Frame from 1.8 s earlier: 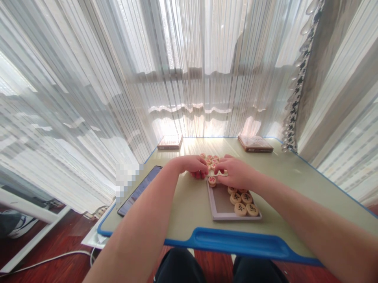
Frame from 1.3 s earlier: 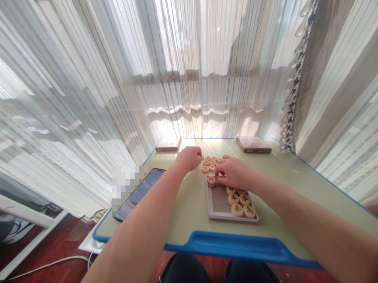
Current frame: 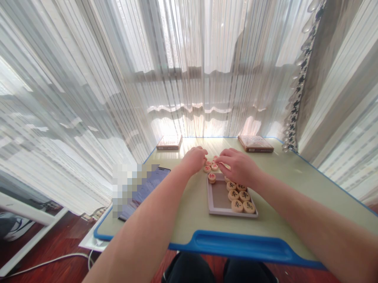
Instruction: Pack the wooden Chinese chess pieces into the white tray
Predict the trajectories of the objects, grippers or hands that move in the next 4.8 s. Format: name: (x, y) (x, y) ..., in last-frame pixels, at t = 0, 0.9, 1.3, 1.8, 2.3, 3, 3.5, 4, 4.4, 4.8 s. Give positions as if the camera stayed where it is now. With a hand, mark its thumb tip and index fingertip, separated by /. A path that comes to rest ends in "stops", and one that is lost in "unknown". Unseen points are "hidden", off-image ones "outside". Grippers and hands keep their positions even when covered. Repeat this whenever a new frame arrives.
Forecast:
round wooden chess piece with red character: hidden (220, 152) (219, 154) (213, 187) (213, 190) (212, 190) (212, 188) stops
left hand: (205, 158)/(207, 158) (221, 154)/(220, 148) (220, 155)/(219, 149) (213, 145)/(214, 148) (207, 156)/(207, 159) (206, 156)/(205, 160) (205, 157)/(205, 160) (205, 158)/(205, 161) (205, 158)/(205, 161) (202, 154)/(204, 151)
right hand: (219, 165)/(216, 166) (220, 157)/(218, 151) (221, 158)/(219, 153) (217, 190)/(215, 187) (216, 193)/(216, 193) (214, 193)/(213, 198) (216, 191)/(214, 193) (215, 189)/(214, 191) (216, 189)/(214, 190) (223, 158)/(222, 155)

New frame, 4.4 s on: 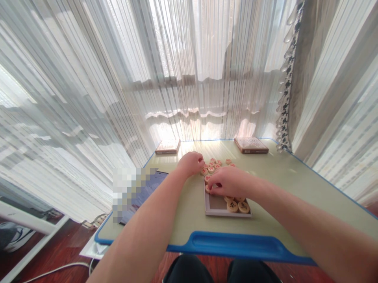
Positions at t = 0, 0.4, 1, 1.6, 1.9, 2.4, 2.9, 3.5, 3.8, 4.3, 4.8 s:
left hand: (202, 161)/(202, 164) (199, 157)/(201, 154) (201, 160)/(205, 158) (213, 161)/(215, 159) (212, 158)/(212, 162) (208, 166)/(212, 162) (207, 156)/(201, 165) (206, 159)/(202, 164) (204, 162)/(202, 164) (201, 168)/(204, 164) (200, 163)/(201, 161)
right hand: (212, 191)/(210, 192) (219, 160)/(218, 157) (225, 159)/(224, 158) (220, 161)/(217, 163) (225, 158)/(221, 159) (227, 159)/(222, 159) (226, 160)/(224, 159) (224, 162)/(224, 164) (224, 163)/(225, 163) (224, 163)/(225, 164) (231, 162)/(224, 165)

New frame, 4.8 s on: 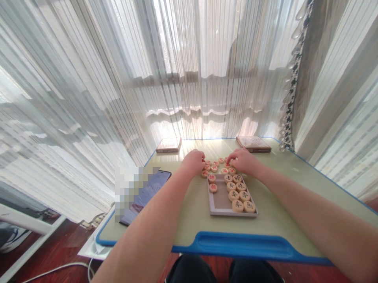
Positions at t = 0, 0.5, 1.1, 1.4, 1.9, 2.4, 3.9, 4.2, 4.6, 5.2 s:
round wooden chess piece with red character: hidden (213, 155) (218, 156) (219, 155) (220, 161) (214, 187) stops
left hand: (203, 162)/(204, 160) (216, 158)/(214, 155) (220, 160)/(218, 157) (221, 159)/(217, 156) (211, 158)/(216, 156) (209, 158)/(213, 160) (205, 159)/(204, 164) (205, 160)/(204, 163) (205, 164)/(201, 170) (208, 166)/(205, 175)
right hand: (234, 161)/(227, 164) (222, 162)/(218, 157) (220, 161)/(218, 158) (221, 162)/(217, 156) (219, 164)/(220, 162) (216, 188)/(214, 184) (225, 174)/(223, 177) (224, 171)/(224, 175) (227, 166)/(229, 170) (232, 176)/(225, 178)

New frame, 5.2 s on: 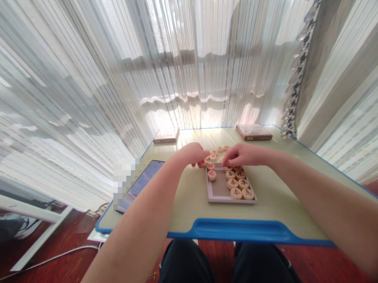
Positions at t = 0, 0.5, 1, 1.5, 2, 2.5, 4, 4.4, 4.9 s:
left hand: (206, 155)/(202, 165) (206, 158)/(204, 165) (210, 159)/(208, 164) (206, 157)/(204, 159) (203, 154)/(205, 150) (199, 153)/(203, 151) (220, 152)/(220, 144) (219, 150)/(221, 146) (217, 149)/(215, 147)
right hand: (231, 165)/(223, 167) (231, 163)/(224, 164) (227, 150)/(247, 172) (229, 153)/(243, 163) (230, 154)/(227, 154) (232, 154)/(230, 153) (218, 147)/(224, 149) (220, 146)/(224, 147) (226, 144)/(223, 145)

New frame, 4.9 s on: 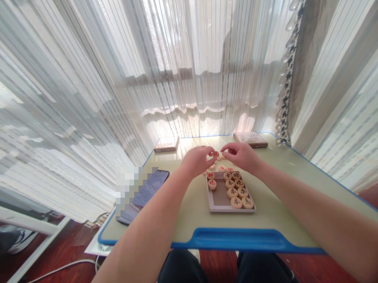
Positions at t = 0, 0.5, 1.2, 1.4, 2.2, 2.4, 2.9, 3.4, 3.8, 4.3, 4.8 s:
round wooden chess piece with red character: (216, 155) (225, 168) (211, 190) (212, 194) (214, 197) (214, 198) (218, 202) (215, 199) (215, 197) stops
left hand: (216, 159)/(214, 157) (229, 169)/(221, 170) (215, 198)/(210, 189) (216, 203)/(214, 192) (216, 204)/(215, 196) (215, 204)/(213, 202) (216, 207)/(219, 204) (211, 203)/(216, 194) (207, 199)/(213, 194) stops
right hand: (223, 154)/(221, 154) (238, 149)/(232, 151) (222, 197)/(219, 188) (220, 202)/(215, 193) (221, 206)/(217, 204) (221, 206)/(217, 204) (227, 208)/(221, 206) (223, 210)/(218, 205) (222, 208)/(217, 203) (220, 207)/(218, 202) (220, 206)/(218, 203)

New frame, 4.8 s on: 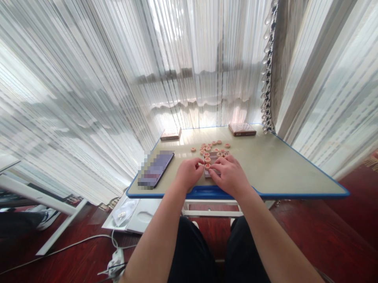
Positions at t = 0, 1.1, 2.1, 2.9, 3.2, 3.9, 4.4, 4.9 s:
round wooden chess piece with red character: (193, 149) (193, 149) (193, 149) (193, 149) (193, 149) (194, 145) (194, 149) (203, 151)
round wooden chess piece with red character: hidden hidden hidden hidden hidden hidden (224, 139) (209, 147)
left hand: (201, 166)/(205, 165) (202, 163)/(203, 167) (197, 162)/(199, 163) (198, 162)/(200, 164) (199, 162)/(201, 164) (195, 146)/(198, 147) (195, 148)/(197, 148) (210, 155)/(204, 150)
right hand: (210, 170)/(210, 170) (227, 158)/(226, 154) (220, 147)/(215, 151) (219, 145)/(217, 150) (217, 145)/(215, 151) (224, 147)/(218, 148) (223, 140)/(220, 139) (212, 151)/(210, 146)

